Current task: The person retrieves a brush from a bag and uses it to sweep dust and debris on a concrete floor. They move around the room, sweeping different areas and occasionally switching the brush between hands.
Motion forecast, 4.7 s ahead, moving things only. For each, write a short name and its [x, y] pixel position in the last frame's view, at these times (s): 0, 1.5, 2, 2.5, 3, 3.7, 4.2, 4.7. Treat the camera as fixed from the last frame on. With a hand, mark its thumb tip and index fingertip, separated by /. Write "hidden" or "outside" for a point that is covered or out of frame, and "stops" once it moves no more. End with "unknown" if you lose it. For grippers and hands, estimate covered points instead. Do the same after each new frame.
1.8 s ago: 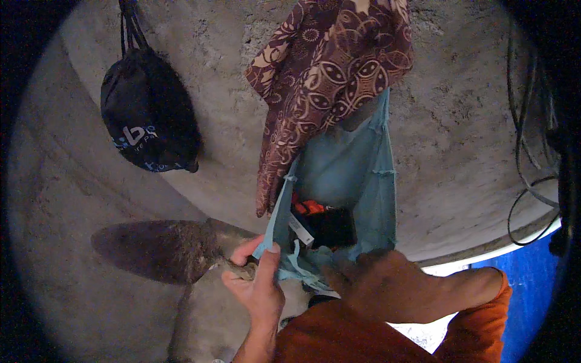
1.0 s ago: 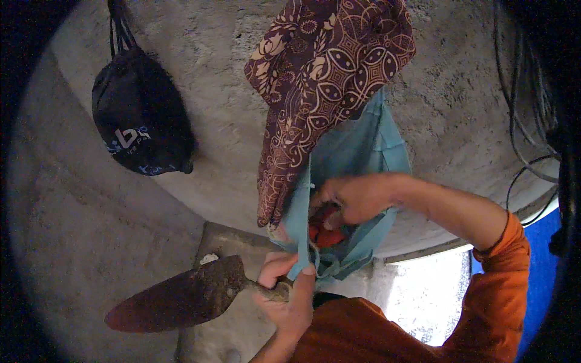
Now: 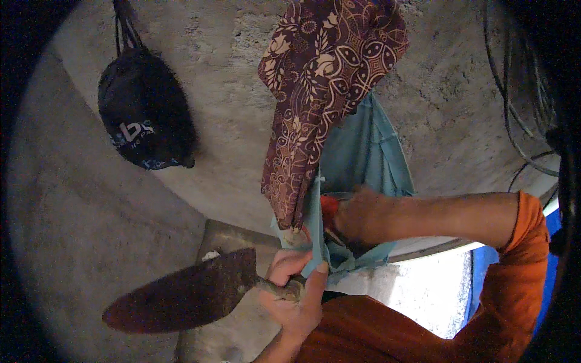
metal trowel with wooden handle: [198, 292] [218, 237] [189, 335] outside outside outside outside outside
paintbrush with pale wooden handle: hidden [407, 164] [269, 328] outside outside outside outside outside
teal fabric tote bag: [356, 186] [347, 208] [351, 318] hidden hidden hidden hidden hidden
left hand: [320, 265]/[311, 256] [316, 240]/[309, 229] [242, 351]/[229, 327] outside outside outside outside outside
right hand: [345, 231]/[347, 226] [463, 123]/[460, 121] [296, 311]/[287, 295] outside outside outside outside outside

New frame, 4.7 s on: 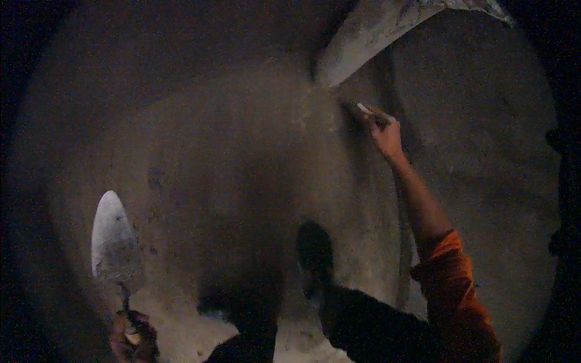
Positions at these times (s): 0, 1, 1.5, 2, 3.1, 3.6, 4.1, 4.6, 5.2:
metal trowel with wooden handle: [116, 254] hidden hidden hidden [48, 246] [38, 203] [68, 127] [123, 68] [142, 82]
paintbrush with pale wooden handle: [365, 112] [361, 100] [345, 76] [329, 74] [242, 165] [359, 87] [398, 110] [376, 159] [384, 148]
left hand: [149, 334]/[140, 312] [69, 338]/[49, 310] [68, 314]/[47, 288] [76, 342]/[60, 315] [129, 321]/[116, 309] [98, 281]/[84, 268] [101, 186]/[93, 177] [142, 133]/[130, 124] [154, 166]/[153, 158]
right hand: [369, 123]/[369, 110] [345, 122]/[352, 120] [333, 93]/[337, 90] [323, 87]/[322, 82] [254, 167]/[245, 161] [351, 95]/[352, 84] [392, 115]/[393, 105] [377, 160]/[377, 149] [387, 148]/[379, 138]

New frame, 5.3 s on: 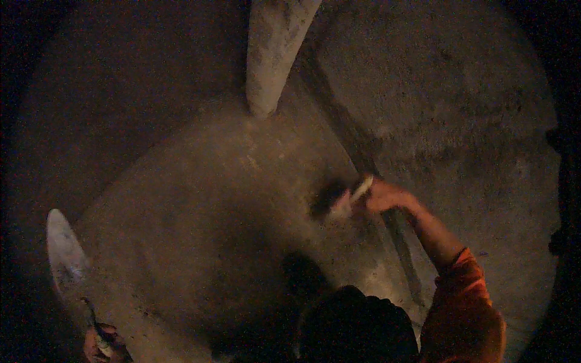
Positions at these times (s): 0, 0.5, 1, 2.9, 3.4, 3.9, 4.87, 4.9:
metal trowel with wooden handle: [69, 263] [136, 248] [148, 237] [167, 238] [155, 228] [150, 221] [180, 222] [180, 221]
paintbrush with pale wooden handle: [350, 198] [335, 170] [284, 168] [339, 265] [407, 322] [409, 303] [416, 301] [422, 297]
left hand: [112, 340]/[109, 330] [130, 305]/[124, 288] [148, 288]/[140, 277] [149, 290]/[145, 274] [136, 276]/[135, 267] [128, 273]/[126, 247] [158, 274]/[154, 254] [157, 273]/[153, 254]
right hand: [356, 195]/[340, 186] [356, 200]/[347, 189] [282, 180]/[276, 172] [335, 270]/[337, 260] [411, 319]/[412, 315] [404, 306]/[409, 299] [413, 301]/[413, 294] [412, 303]/[411, 296]

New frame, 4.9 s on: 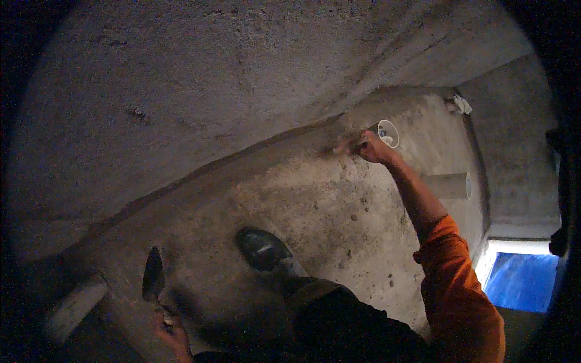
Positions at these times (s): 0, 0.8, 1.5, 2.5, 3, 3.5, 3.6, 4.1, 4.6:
metal trowel with wooden handle: [153, 280] [160, 277] [166, 278] [167, 281] [158, 285] [161, 282] stops
paintbrush with pale wooden handle: [354, 144] [329, 162] [278, 178] [268, 159] [334, 137] [351, 144] [321, 144] [355, 147] [254, 219]
left hand: [174, 316]/[164, 309] [178, 316]/[173, 310] [185, 315]/[178, 311] [185, 316]/[181, 312] [181, 320]/[174, 315] [182, 317]/[176, 312] [181, 316]/[176, 311] [176, 316]/[174, 313] [174, 314]/[172, 310]
right hand: [350, 157]/[343, 153] [334, 160]/[323, 160] [274, 195]/[269, 185] [279, 156]/[275, 154] [340, 140]/[336, 138] [349, 142]/[349, 139] [319, 150]/[320, 145] [357, 152]/[355, 146] [246, 216]/[242, 212]

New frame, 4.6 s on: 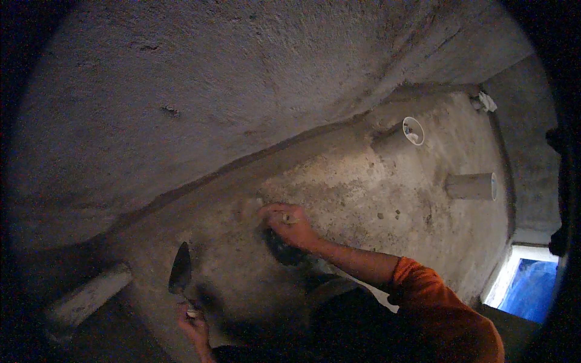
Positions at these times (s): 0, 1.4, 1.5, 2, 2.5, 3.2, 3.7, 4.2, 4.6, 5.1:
metal trowel with wooden handle: [181, 273] [172, 286] [170, 289] [164, 305] [164, 303] outside outside outside outside outside
paintbrush with pale wooden handle: [277, 216] [334, 151] [290, 162] [340, 165] [197, 194] [122, 209] [141, 206] [125, 207] [132, 203] [115, 200]
left hand: [194, 309]/[191, 305] [192, 321]/[189, 318] [192, 323]/[188, 319] [188, 336]/[183, 333] [192, 331]/[183, 328] outside outside outside outside outside
right hand: [269, 212]/[265, 209] [324, 169]/[329, 154] [285, 184]/[285, 168] [340, 159]/[338, 159] [208, 200]/[191, 192] [132, 203]/[128, 212] [153, 202]/[147, 204] [133, 199]/[125, 209] [134, 198]/[127, 200] [118, 203]/[115, 201]

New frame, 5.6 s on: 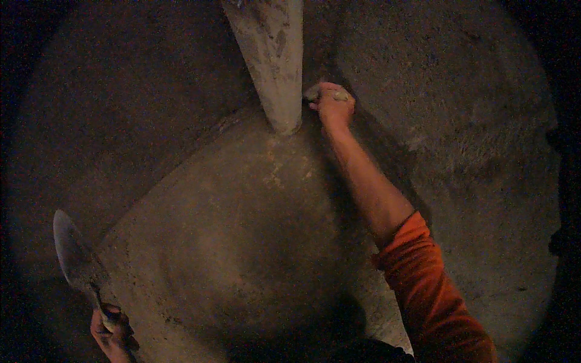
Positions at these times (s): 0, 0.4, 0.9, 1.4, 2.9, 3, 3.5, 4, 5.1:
metal trowel with wooden handle: [78, 260] [78, 261] [79, 254] [74, 235] [56, 239] [54, 234] [34, 197] hidden outside
paintbrush with pale wooden handle: [318, 93] [324, 96] [326, 97] [337, 125] [294, 252] [325, 183] [333, 188] [259, 236] [267, 218]
left hand: [117, 319]/[113, 311] [107, 322]/[102, 311] [107, 310]/[107, 307] [103, 304]/[110, 299] [95, 294]/[100, 293] [89, 288]/[95, 287] [86, 264]/[80, 255] [67, 315]/[53, 296] outside
right hand: [327, 81]/[326, 79] [331, 105]/[322, 98] [335, 104]/[322, 101] [346, 134]/[336, 127] [318, 200]/[317, 193] [326, 196]/[322, 188] [340, 207]/[335, 197] [260, 261]/[260, 253] [271, 246]/[262, 238]

